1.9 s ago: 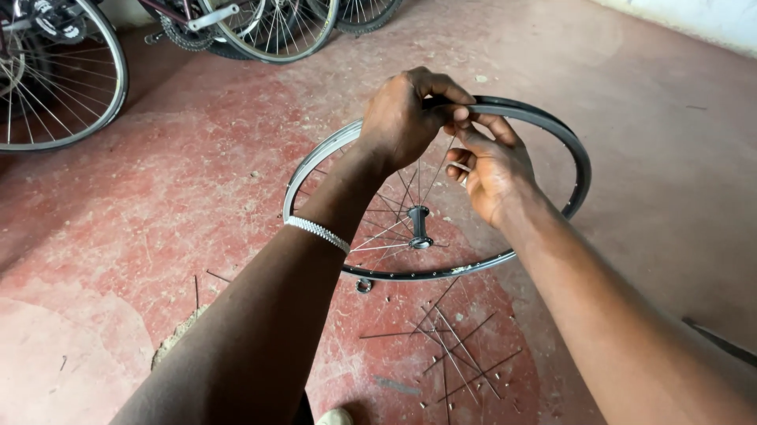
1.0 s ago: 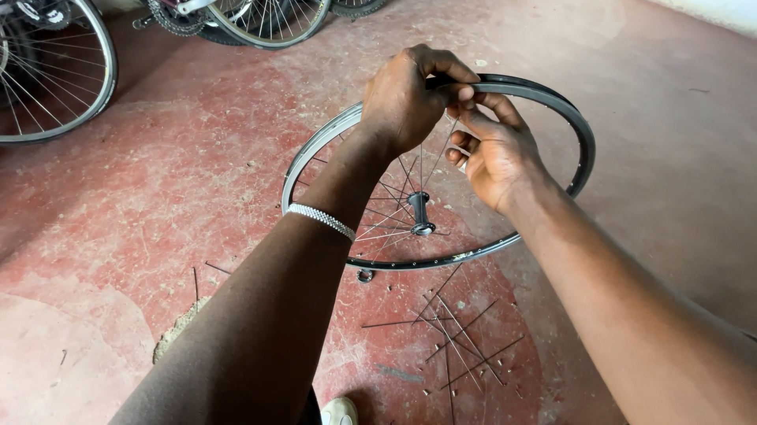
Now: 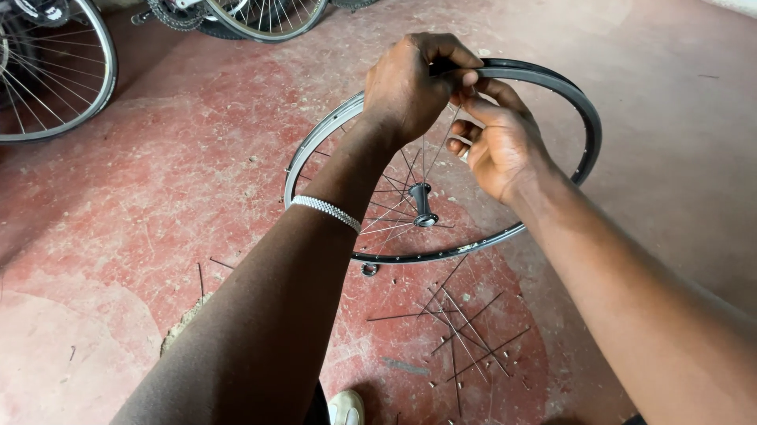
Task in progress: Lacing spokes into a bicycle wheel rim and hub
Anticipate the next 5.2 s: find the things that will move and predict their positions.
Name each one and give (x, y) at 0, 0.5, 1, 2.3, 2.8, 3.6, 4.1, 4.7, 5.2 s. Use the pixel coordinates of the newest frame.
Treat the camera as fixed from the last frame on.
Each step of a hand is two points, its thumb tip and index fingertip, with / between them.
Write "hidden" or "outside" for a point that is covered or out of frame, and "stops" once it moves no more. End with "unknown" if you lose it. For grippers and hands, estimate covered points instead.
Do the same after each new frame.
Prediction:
thin metal spoke: (441, 146) (441, 143) (442, 142) (441, 142) (440, 140) (440, 142) (437, 142) (439, 145) (453, 183)
left hand: (465, 83)/(476, 74) (465, 83)/(477, 74) (466, 82)/(477, 74) (465, 82)/(475, 75) (465, 80)/(471, 76) (463, 80)/(473, 73) (464, 80)/(471, 72) (461, 74)/(468, 67) (460, 71)/(461, 67)
right hand: (468, 97)/(470, 80) (469, 95)/(471, 81) (468, 97)/(475, 78) (466, 95)/(474, 82) (467, 99)/(476, 79) (468, 95)/(474, 77) (465, 97)/(470, 77) (487, 79)/(465, 83) (495, 177)/(487, 179)

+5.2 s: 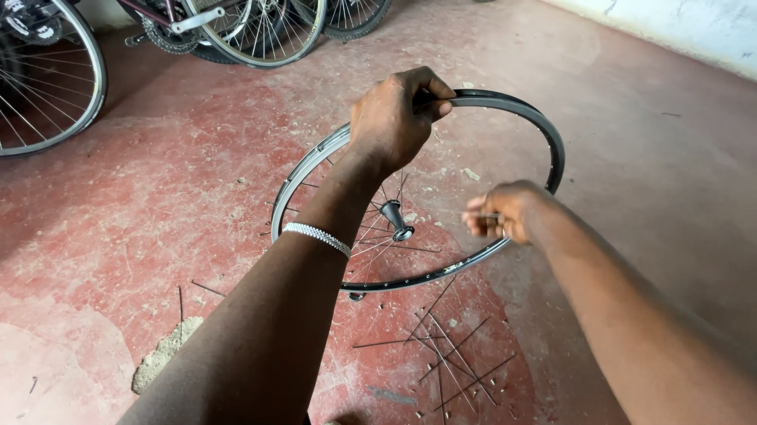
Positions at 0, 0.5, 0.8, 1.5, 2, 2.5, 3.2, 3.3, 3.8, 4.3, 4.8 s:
partly laced bicycle wheel (black rim and hub): (416, 191) (419, 190) (425, 191) (433, 191) (441, 195) (443, 195) (459, 193) (454, 194) (457, 195) (456, 196) (438, 194)
thin metal spoke: (440, 210) hidden hidden hidden (417, 204) (421, 202) (432, 215) (429, 217) (433, 211) (440, 209) hidden
left hand: (445, 109)/(446, 105) (452, 110)/(455, 107) (466, 115)/(469, 112) (471, 118)/(476, 115) (479, 122)/(488, 120) (481, 125)/(491, 125) (486, 125)/(500, 130) (488, 126)/(497, 131) (484, 127)/(495, 131) (486, 128)/(494, 131) (481, 115)/(484, 117)
right hand: (480, 205)/(473, 206) (423, 254)/(424, 254) (418, 225)/(418, 219) (411, 221)/(398, 200) (403, 201)/(405, 206) (407, 195)/(405, 204) (415, 191)/(425, 207) (415, 192)/(421, 211) (414, 203)/(417, 215) (432, 198)/(431, 202) (465, 251)/(463, 264)

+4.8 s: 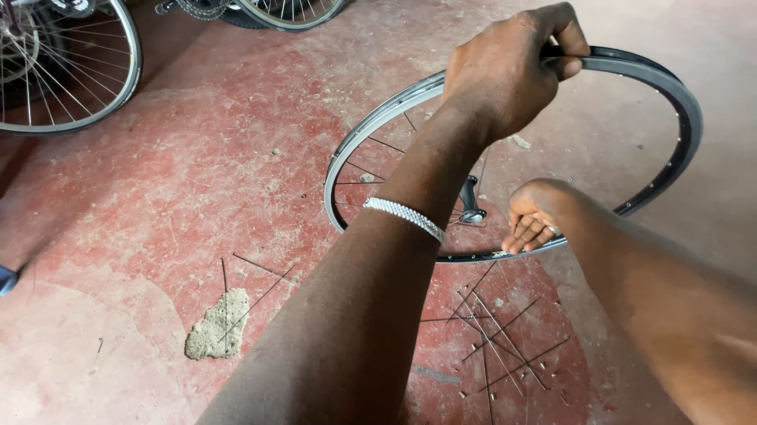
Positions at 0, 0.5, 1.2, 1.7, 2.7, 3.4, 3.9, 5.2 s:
partly laced bicycle wheel (black rim and hub): (509, 158) (506, 163) (501, 178) (501, 173) (510, 175) (510, 174) (517, 170) (503, 167)
left hand: (572, 62)/(574, 63) (549, 60)/(557, 53) (548, 68)/(563, 63) (527, 72)/(547, 65) (547, 64)/(553, 60) (533, 92)/(555, 87) (508, 105)/(490, 88) (509, 71)/(508, 50)
right hand: (515, 225)/(513, 239) (525, 146)/(525, 156) (585, 50)/(548, 74) (595, 52)/(548, 69) (590, 40)/(524, 79) (587, 42)/(516, 102) (606, 38)/(551, 74) (554, 78)/(546, 74)

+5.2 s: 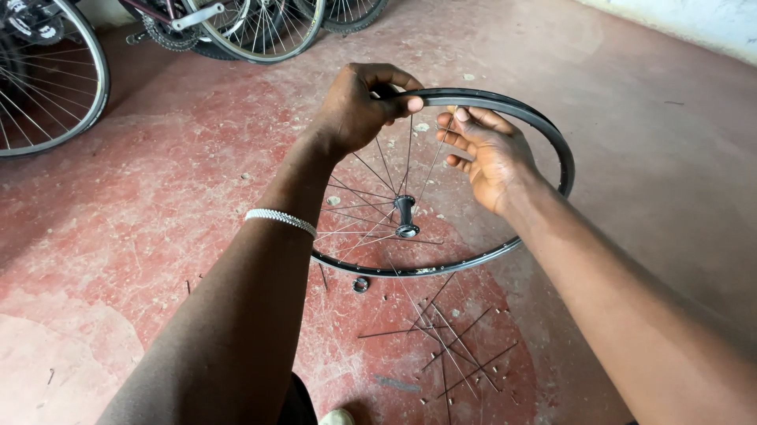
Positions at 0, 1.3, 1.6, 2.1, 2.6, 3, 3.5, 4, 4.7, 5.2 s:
right hand: (459, 114)/(456, 110) (454, 117)/(444, 110) (452, 115)/(447, 113) (450, 118)/(445, 114) (452, 118)/(447, 114) (453, 120)/(446, 111) (453, 118)/(443, 107) (453, 121)/(444, 109) (449, 116)/(450, 114) (444, 118)/(448, 112)

